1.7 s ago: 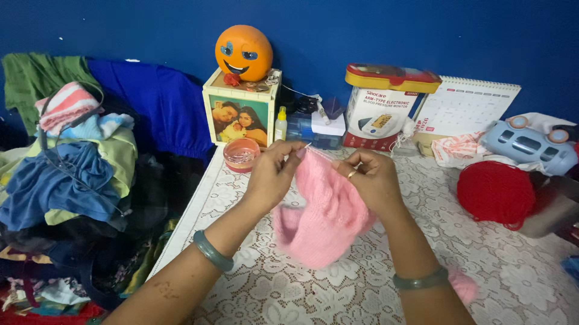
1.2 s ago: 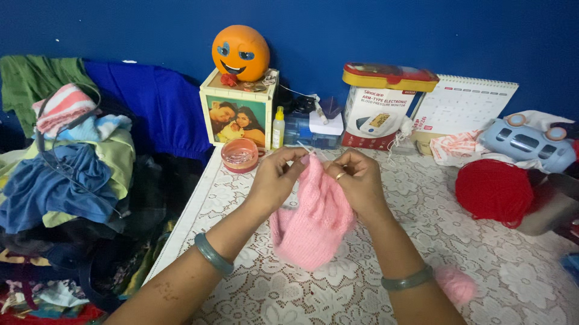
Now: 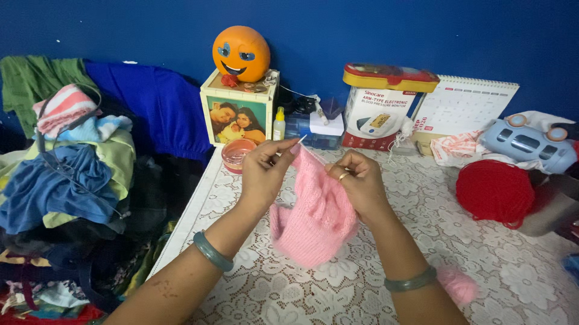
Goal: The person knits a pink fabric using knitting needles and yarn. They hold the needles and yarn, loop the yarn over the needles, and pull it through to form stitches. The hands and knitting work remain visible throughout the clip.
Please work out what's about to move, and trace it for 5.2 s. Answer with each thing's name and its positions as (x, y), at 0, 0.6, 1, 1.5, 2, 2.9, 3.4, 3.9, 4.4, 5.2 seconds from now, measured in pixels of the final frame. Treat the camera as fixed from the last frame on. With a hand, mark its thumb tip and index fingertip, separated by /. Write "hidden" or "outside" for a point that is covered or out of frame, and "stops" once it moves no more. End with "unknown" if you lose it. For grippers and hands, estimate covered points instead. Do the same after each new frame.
thin knitting needle: (295, 145) (302, 156) (306, 159) (300, 152) (296, 147) (304, 152) (298, 146) (307, 159) (309, 160) (300, 149)
thin knitting needle: (319, 160) (316, 152) (318, 154) (319, 158) (317, 158) (330, 154) (320, 160) stops
left hand: (296, 150)/(298, 139) (303, 161)/(308, 151) (309, 163)/(313, 153) (303, 156)/(305, 146) (294, 149)/(295, 144) (305, 156)/(308, 150) (297, 153)/(300, 144) (307, 162)/(312, 153) (308, 166)/(313, 155) (298, 152)/(301, 143)
right hand: (329, 169)/(337, 175) (327, 165)/(333, 171) (315, 128)/(319, 136) (329, 154)/(327, 164) (327, 165)/(331, 170) (341, 163)/(346, 167) (331, 169)/(337, 174) (336, 158)/(336, 165) (318, 131)/(318, 137) (332, 168)/(334, 170)

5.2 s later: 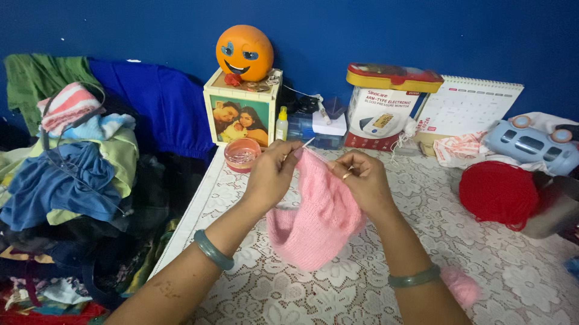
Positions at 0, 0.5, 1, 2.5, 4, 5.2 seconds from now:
pink knitted fabric: (318, 217) (305, 216) (312, 214) (305, 211) (313, 220) (314, 219)
left hand: (298, 152)/(301, 142) (304, 161)/(308, 151) (301, 152)/(306, 148) (305, 158)/(310, 149) (306, 159)/(307, 153) (303, 155)/(306, 145)
right hand: (332, 168)/(334, 170) (323, 165)/(323, 141) (331, 167)/(325, 159) (333, 161)/(330, 162) (330, 168)/(334, 172) (333, 171)/(327, 162)

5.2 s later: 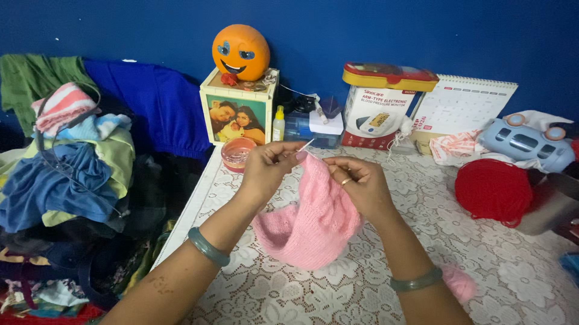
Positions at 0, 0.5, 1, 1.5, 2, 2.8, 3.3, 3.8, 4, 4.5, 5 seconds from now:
pink knitted fabric: (314, 218) (303, 218) (304, 216) (306, 219) (307, 218) (310, 221) (307, 219) (313, 219) (313, 218) (310, 219) (299, 217)
thin knitting needle: (320, 160) (317, 154) (320, 158) (321, 157) (320, 161) (321, 162) (324, 152) (331, 152) (324, 158) (321, 159) (318, 156)
left hand: (303, 155)/(306, 145) (306, 158)/(309, 150) (309, 162)/(313, 152) (309, 163)/(313, 151) (303, 155)/(304, 145) (308, 162)/(312, 157) (308, 162)/(312, 154) (308, 164)/(315, 155) (302, 155)/(308, 143) (300, 157)/(304, 142) (302, 159)/(307, 147)
right hand: (333, 171)/(327, 162) (328, 166)/(322, 158) (337, 156)/(333, 160) (328, 132)/(325, 137) (329, 162)/(329, 168) (329, 163)/(330, 165) (333, 162)/(326, 147) (340, 161)/(331, 150) (333, 166)/(324, 157) (329, 167)/(320, 157) (328, 167)/(320, 168)

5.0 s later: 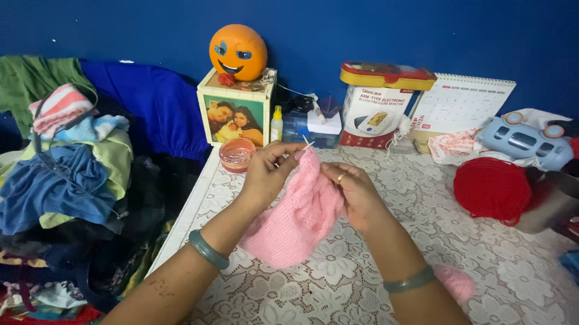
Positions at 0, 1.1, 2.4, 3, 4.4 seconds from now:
pink knitted fabric: (297, 217) (301, 219) (303, 220) (301, 218) (311, 218)
right hand: (326, 167)/(317, 168) (328, 164)/(327, 170) (329, 167)/(321, 155) (321, 173)/(319, 170) (333, 173)/(332, 170)

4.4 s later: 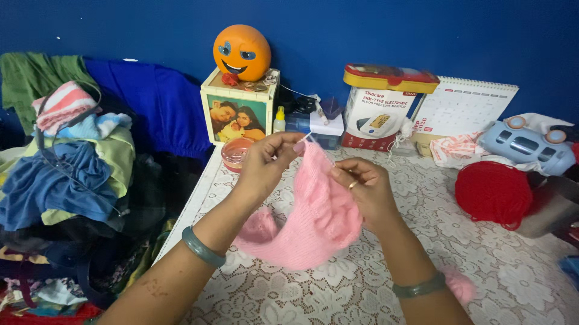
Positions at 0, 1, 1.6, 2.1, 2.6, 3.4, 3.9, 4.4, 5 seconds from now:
thin knitting needle: (299, 142) (310, 156) (310, 156) (300, 146) (306, 156) (300, 149) (300, 149) (309, 158) (307, 159)
left hand: (300, 149)/(304, 140) (310, 161)/(314, 150) (313, 160)/(315, 153) (299, 153)/(302, 139) (308, 159)/(308, 152) (303, 153)/(307, 146) (302, 154)/(304, 148) (310, 163)/(315, 154) (311, 163)/(316, 155)
right hand: (335, 173)/(334, 170) (343, 160)/(337, 163) (336, 137)/(335, 143) (329, 168)/(329, 166) (326, 168)/(329, 156) (329, 172)/(320, 157) (325, 170)/(323, 146) (336, 166)/(330, 170) (320, 130)/(321, 135)

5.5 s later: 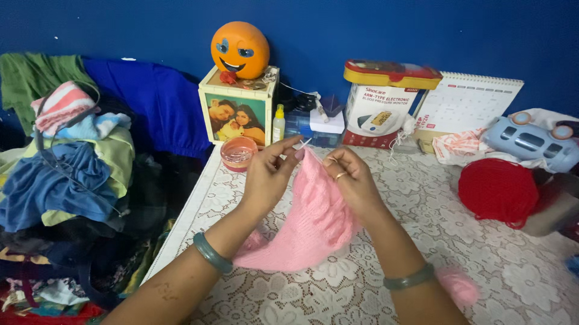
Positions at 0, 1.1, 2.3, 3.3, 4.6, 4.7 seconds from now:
left hand: (300, 156)/(300, 140) (302, 155)/(306, 150) (306, 162)/(310, 154) (297, 155)/(296, 139) (300, 152)/(303, 146) (300, 152)/(303, 144)
right hand: (325, 161)/(325, 163) (327, 167)/(321, 154) (347, 143)/(330, 151) (327, 166)/(327, 170) (332, 170)/(337, 175) (331, 170)/(337, 176)

